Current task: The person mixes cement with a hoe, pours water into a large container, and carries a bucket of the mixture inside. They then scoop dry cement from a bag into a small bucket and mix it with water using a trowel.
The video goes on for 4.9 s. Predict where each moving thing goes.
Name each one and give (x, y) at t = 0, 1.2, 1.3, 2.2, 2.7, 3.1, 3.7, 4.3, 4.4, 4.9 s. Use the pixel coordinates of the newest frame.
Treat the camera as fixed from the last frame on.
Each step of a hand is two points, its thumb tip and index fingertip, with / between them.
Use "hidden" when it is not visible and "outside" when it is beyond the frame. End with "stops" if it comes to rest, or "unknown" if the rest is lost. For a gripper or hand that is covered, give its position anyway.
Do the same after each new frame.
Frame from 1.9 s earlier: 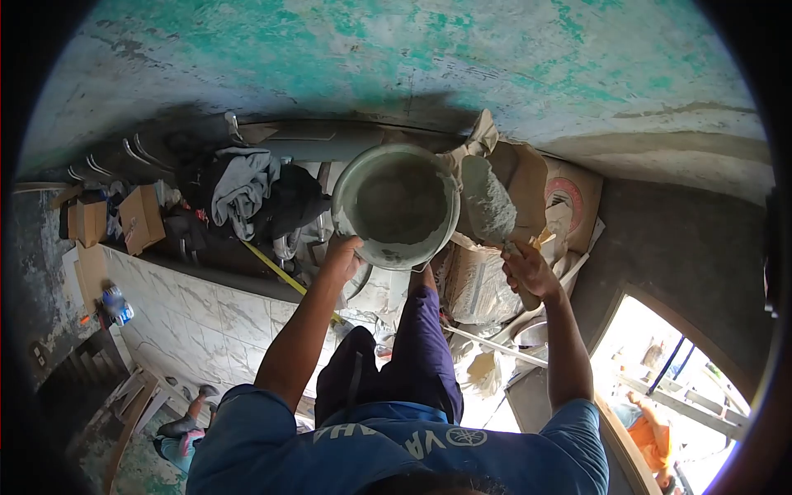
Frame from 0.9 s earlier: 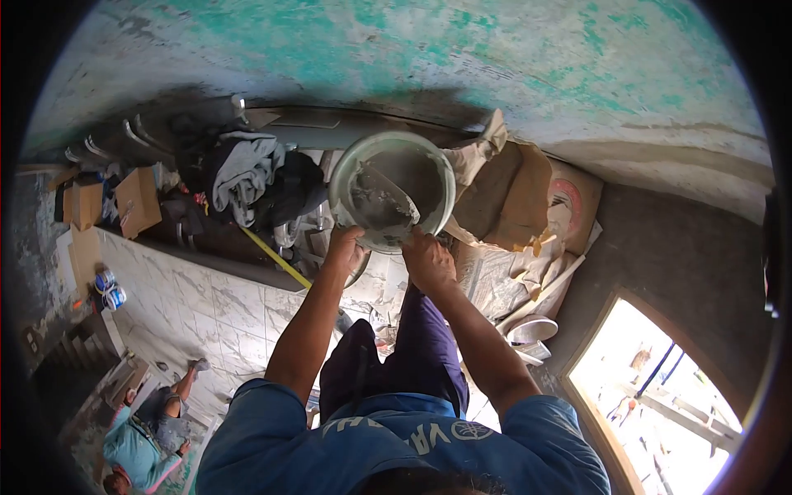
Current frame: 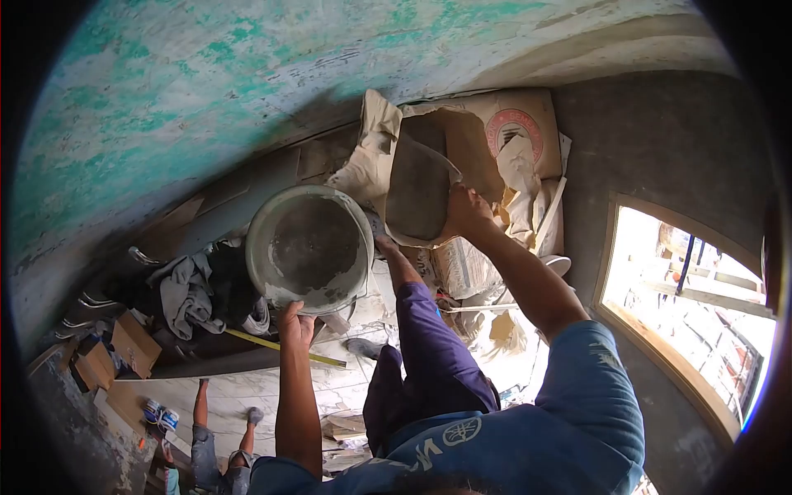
small grey-green bucket: (309, 250) (311, 254) (313, 255) (336, 254) (339, 250) (330, 245) (316, 246) (308, 255) stops
trowel with wooden handle: (436, 165) (408, 167) (410, 172) (423, 245) (352, 259) (342, 276) (428, 200) (421, 190) (410, 183) (426, 183)
left hand: (301, 303)/(296, 283) (301, 307)/(291, 286) (303, 309)/(292, 287) (321, 313)/(310, 290) (323, 313)/(314, 291) (319, 308)/(315, 289) (306, 307)/(295, 287) (298, 312)/(284, 288) stops
right hand: (454, 197)/(461, 188) (402, 197)/(401, 194) (415, 197)/(416, 195) (465, 293)/(464, 295) (379, 289)/(372, 301) (381, 292)/(382, 316) (475, 252)/(466, 253) (435, 209)/(434, 208) (419, 207)/(418, 207) (408, 204)/(410, 200)

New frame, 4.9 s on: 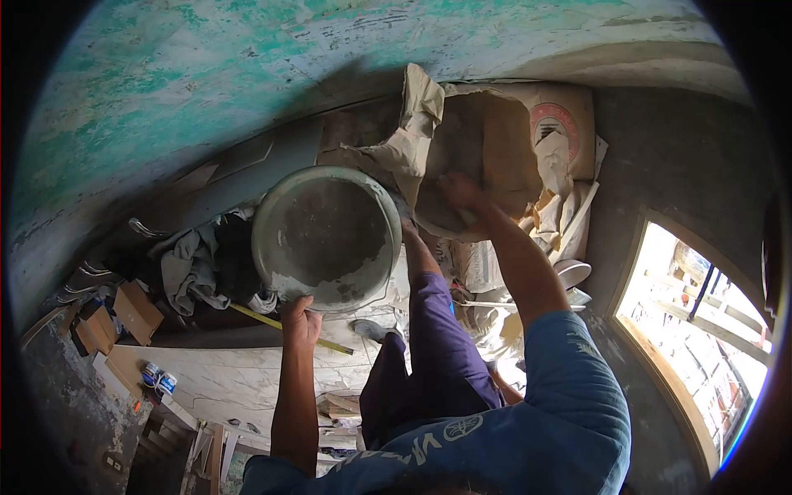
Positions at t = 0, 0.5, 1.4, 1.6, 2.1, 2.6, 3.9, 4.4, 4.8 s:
small grey-green bucket: (327, 239) (349, 253) (412, 263) (410, 251) (395, 241) (344, 255) (336, 245) (378, 232) (420, 218)
trowel with wooden handle: (460, 170) (492, 177) (432, 282) (425, 272) (406, 251) (516, 178) (450, 161) (550, 206) (468, 241)
left hand: (311, 300)/(300, 275) (322, 320)/(309, 284) (360, 316)/(353, 280) (362, 310)/(355, 278) (351, 303)/(342, 266) (314, 327)/(300, 290) (314, 319)/(303, 284) (346, 304)/(335, 268) (378, 288)/(373, 255)
right hand: (437, 191)/(439, 186) (519, 217)/(517, 224) (488, 280)/(497, 297) (489, 272)/(497, 292) (484, 288)/(488, 273) (535, 227)/(541, 216) (467, 193)/(469, 198) (588, 262)/(586, 270) (525, 287)/(526, 285)

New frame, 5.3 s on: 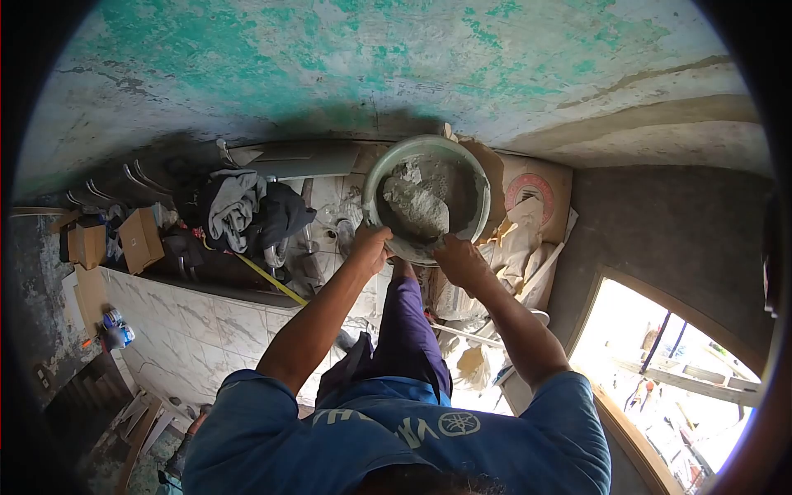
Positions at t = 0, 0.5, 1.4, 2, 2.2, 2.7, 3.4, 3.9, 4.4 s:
small grey-green bucket: (426, 200) (415, 198) (352, 203) (352, 205) (357, 202) (377, 203) (417, 194) stops
trowel with wooden handle: (422, 212) (418, 205) (462, 204) (445, 201) (449, 199) (463, 191) (470, 203) (438, 199) (424, 198)
left hand: (391, 235)/(387, 216) (380, 235)/(376, 217) (324, 248)/(321, 222) (329, 242)/(323, 221) (335, 241)/(327, 219) (345, 244)/(344, 222) (380, 232)/(380, 211) stops
right hand: (438, 258)/(440, 253) (443, 253)/(451, 242) (450, 222)/(456, 221) (436, 221)/(436, 219) (426, 216)/(424, 209) (473, 222)/(474, 227) (491, 241)/(490, 249) (456, 230)/(451, 243) (449, 231)/(448, 258)

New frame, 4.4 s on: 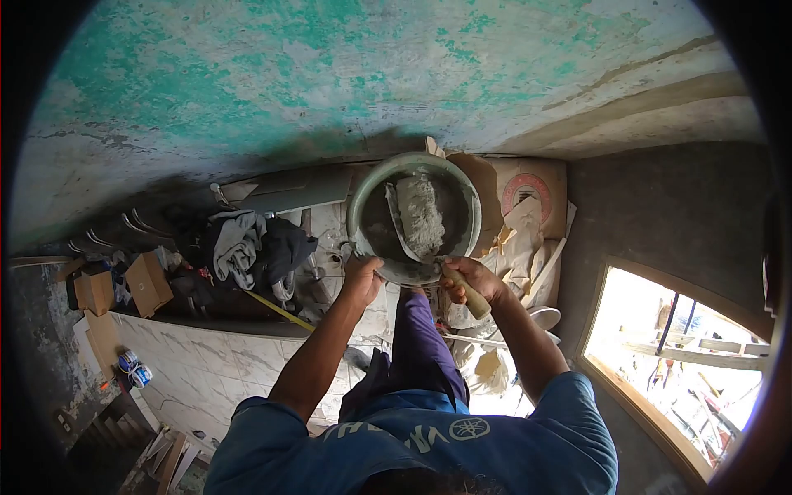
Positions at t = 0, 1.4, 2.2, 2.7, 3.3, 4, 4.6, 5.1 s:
small grey-green bucket: (415, 218) (373, 231) (367, 243) (398, 229) (425, 227) (409, 241) (349, 293) (295, 393)
trowel with wooden handle: (420, 224) (467, 214) (438, 204) (493, 200) (435, 225) (493, 161) (402, 236) (283, 331)
left hand: (381, 260)/(378, 240) (347, 277)/(342, 253) (344, 284)/(334, 262) (366, 271)/(360, 247) (391, 269)/(386, 243) (372, 283)/(368, 257) (317, 321)/(316, 305) (288, 416)/(277, 398)
right hand: (448, 253)/(450, 279) (478, 241)/(481, 236) (444, 220)/(445, 224) (515, 238)/(516, 247) (441, 283)/(451, 272) (486, 222)/(496, 211) (404, 288)/(413, 276) (325, 385)/(326, 365)

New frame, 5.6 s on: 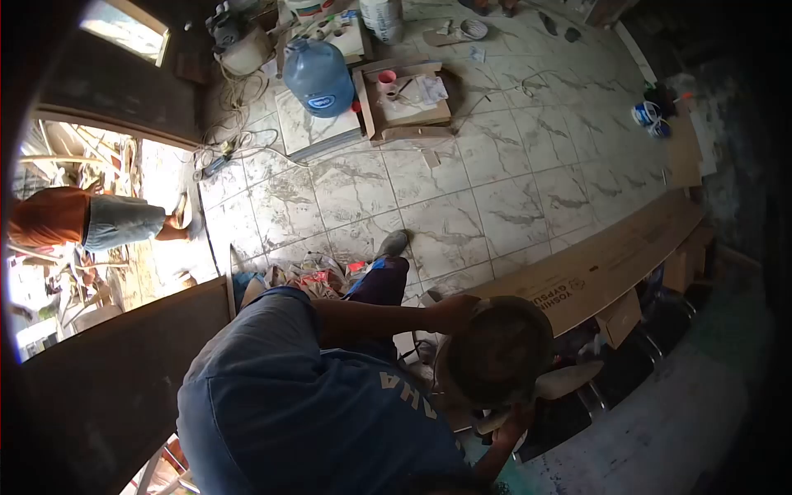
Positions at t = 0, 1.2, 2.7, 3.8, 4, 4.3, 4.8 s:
small grey-green bucket: (497, 351) (133, 217) (95, 299) (123, 290) (113, 273) (105, 233) (125, 186)
trowel with wooden handle: (563, 382) (104, 174) (84, 296) (111, 281) (102, 260) (99, 214) (132, 162)
left hand: (468, 328)/(478, 302) (139, 256)/(142, 255) (105, 311)/(107, 314) (141, 306)/(139, 309) (128, 293)/(127, 293) (114, 256)/(113, 254) (125, 202)/(126, 201)
right hand: (513, 403)/(526, 394) (118, 174)/(126, 167) (85, 285)/(88, 282) (118, 277)/(118, 271) (109, 260)/(111, 253) (105, 219)/(109, 211) (131, 173)/(135, 171)

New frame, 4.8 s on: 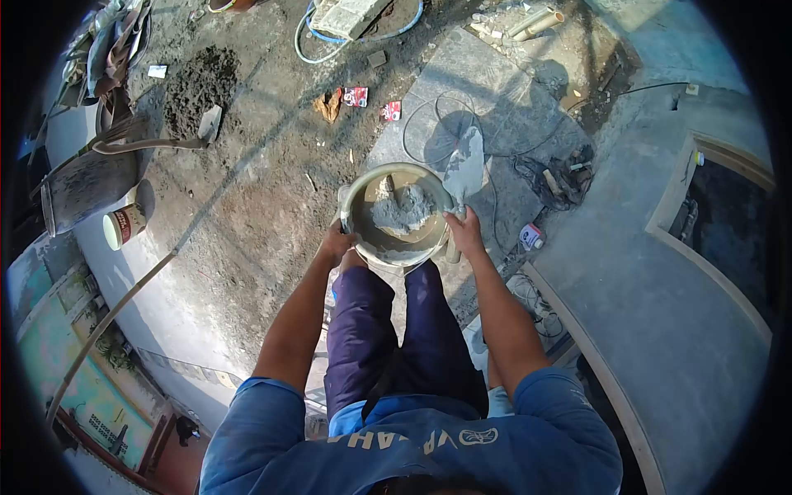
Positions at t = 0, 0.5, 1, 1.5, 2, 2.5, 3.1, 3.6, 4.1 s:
small grey-green bucket: (397, 214) (413, 155) (408, 157) (396, 168) stops
trowel with wooden handle: (464, 174) (460, 138) (453, 143) (440, 164) (397, 180) (400, 182) (405, 178) (411, 173) (414, 174)
left hand: (358, 236)/(357, 225) (380, 167)/(379, 162) (375, 168)/(374, 161) (364, 178)/(362, 173) (364, 181)/(356, 170) (357, 193)/(351, 179) (323, 231)/(319, 218) (363, 185)/(352, 173) (365, 183)/(355, 173)
right hand: (444, 214)/(451, 209) (445, 160)/(450, 160) (436, 168)/(443, 167) (426, 191)/(435, 190) (415, 209)/(417, 205) (411, 211)/(418, 205) (401, 215)/(409, 210) (439, 176)/(439, 170) (438, 187)/(441, 181)

